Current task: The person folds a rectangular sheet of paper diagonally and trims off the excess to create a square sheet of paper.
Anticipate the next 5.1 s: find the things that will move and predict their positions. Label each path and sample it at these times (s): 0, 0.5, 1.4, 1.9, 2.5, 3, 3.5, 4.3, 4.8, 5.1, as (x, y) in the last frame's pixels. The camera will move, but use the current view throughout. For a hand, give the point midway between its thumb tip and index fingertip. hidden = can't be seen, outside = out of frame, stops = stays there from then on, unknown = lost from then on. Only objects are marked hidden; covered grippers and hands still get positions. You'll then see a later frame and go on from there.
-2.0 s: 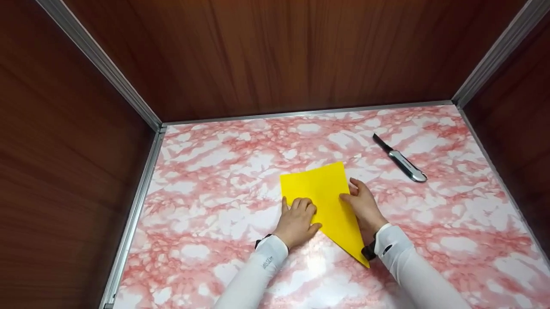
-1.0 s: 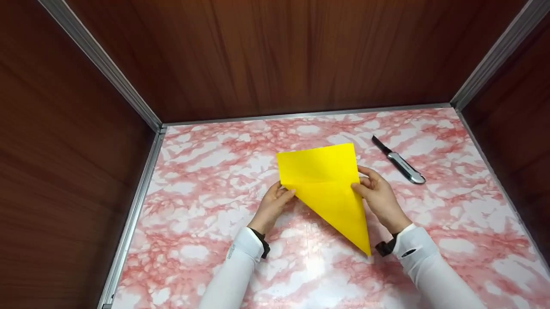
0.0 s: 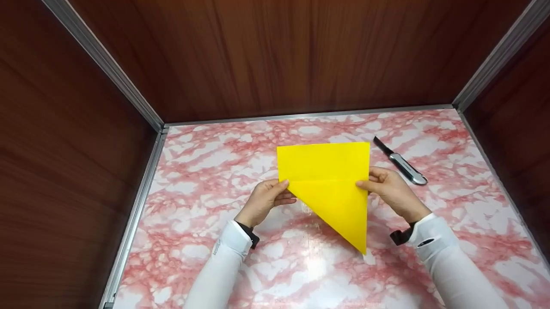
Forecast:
yellow sheet of paper: (333, 182) (332, 186) (332, 192) (336, 202) (339, 212) (337, 213) (333, 214) (327, 209) (324, 206) (323, 204)
right hand: (359, 174) (360, 178) (359, 182) (360, 182) (362, 182) (362, 184) (356, 186) stops

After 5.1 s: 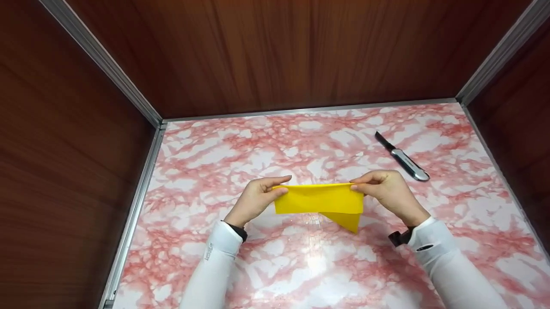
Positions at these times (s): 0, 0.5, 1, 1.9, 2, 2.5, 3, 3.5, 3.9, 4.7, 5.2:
yellow sheet of paper: (323, 202) (322, 201) (322, 200) (315, 206) (315, 206) (314, 206) (313, 205) (311, 200) stops
left hand: (293, 182) (291, 186) (293, 183) (332, 183) (332, 182) (329, 183) (327, 183) (324, 184) (321, 184) (316, 184) (313, 184)
right hand: (356, 182) (356, 182) (353, 179) (336, 182) (336, 181) (333, 183) (334, 182) (336, 189) (336, 190) (339, 189) (340, 189)

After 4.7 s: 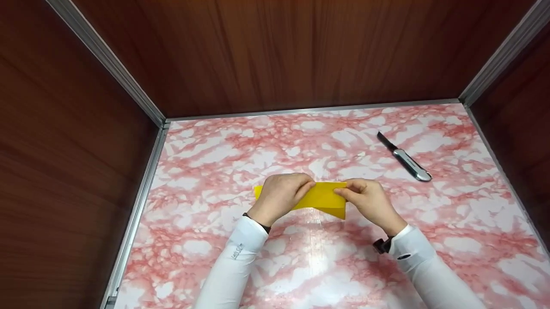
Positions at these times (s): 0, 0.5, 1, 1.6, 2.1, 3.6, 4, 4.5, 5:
yellow sheet of paper: (310, 197) (309, 197) (310, 196) (312, 196) (314, 196) (318, 194) (320, 193) (322, 194) (307, 208)
left hand: (318, 183) (315, 183) (312, 183) (307, 184) (304, 184) (293, 182) (289, 181) (287, 182) (324, 186)
right hand: (340, 188) (342, 188) (343, 186) (346, 186) (347, 186) (356, 185) (359, 184) (358, 185) (329, 191)

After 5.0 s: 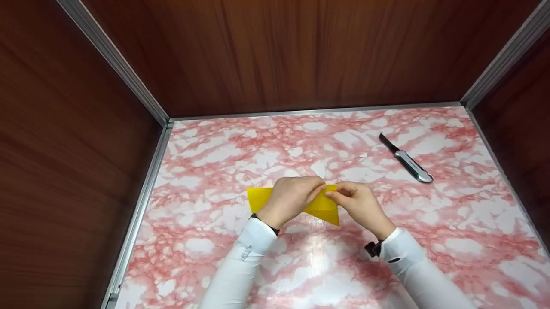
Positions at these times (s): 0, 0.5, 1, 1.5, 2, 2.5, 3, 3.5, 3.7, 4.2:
yellow sheet of paper: (309, 207) (311, 209) (309, 209) (312, 199) (314, 196) (320, 193) (322, 193) (329, 193) (330, 194) (332, 197)
left hand: (327, 185) (329, 187) (328, 188) (317, 186) (313, 186) (308, 185) (300, 184) (293, 183) (292, 186) (291, 190)
right hand: (331, 191) (335, 185) (333, 188) (343, 182) (349, 179) (357, 175) (363, 173) (371, 172) stops

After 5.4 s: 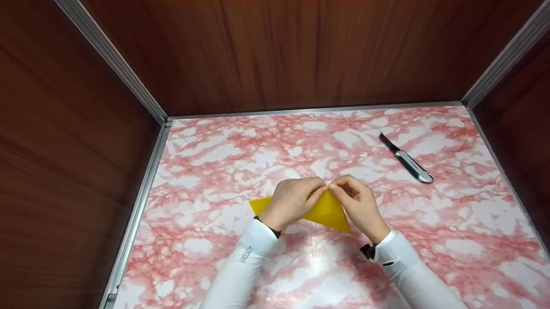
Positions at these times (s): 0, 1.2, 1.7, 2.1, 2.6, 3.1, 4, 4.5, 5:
yellow sheet of paper: (315, 210) (333, 206) (328, 213) (325, 214) (324, 214) (325, 212) (324, 213) (321, 213) (316, 208)
left hand: (330, 188) (294, 187) (290, 189) (286, 189) (293, 188) (336, 216) (334, 216) (332, 214) (331, 209)
right hand: (334, 185) (362, 175) (355, 184) (351, 189) stops

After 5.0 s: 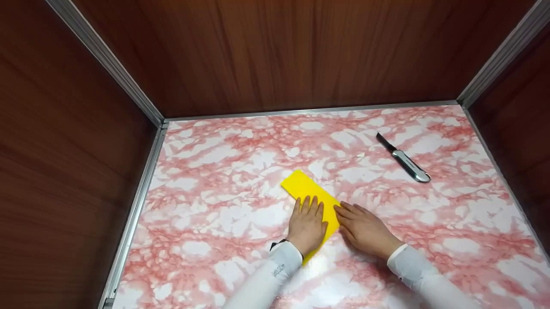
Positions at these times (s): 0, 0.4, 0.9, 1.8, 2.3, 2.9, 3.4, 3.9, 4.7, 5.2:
yellow sheet of paper: (315, 209) (315, 202) (318, 201) stops
silver and black utility knife: (405, 159) (405, 159) (405, 159) (405, 159) (405, 159) (405, 159) (405, 159) (395, 169) (380, 198) (379, 201)

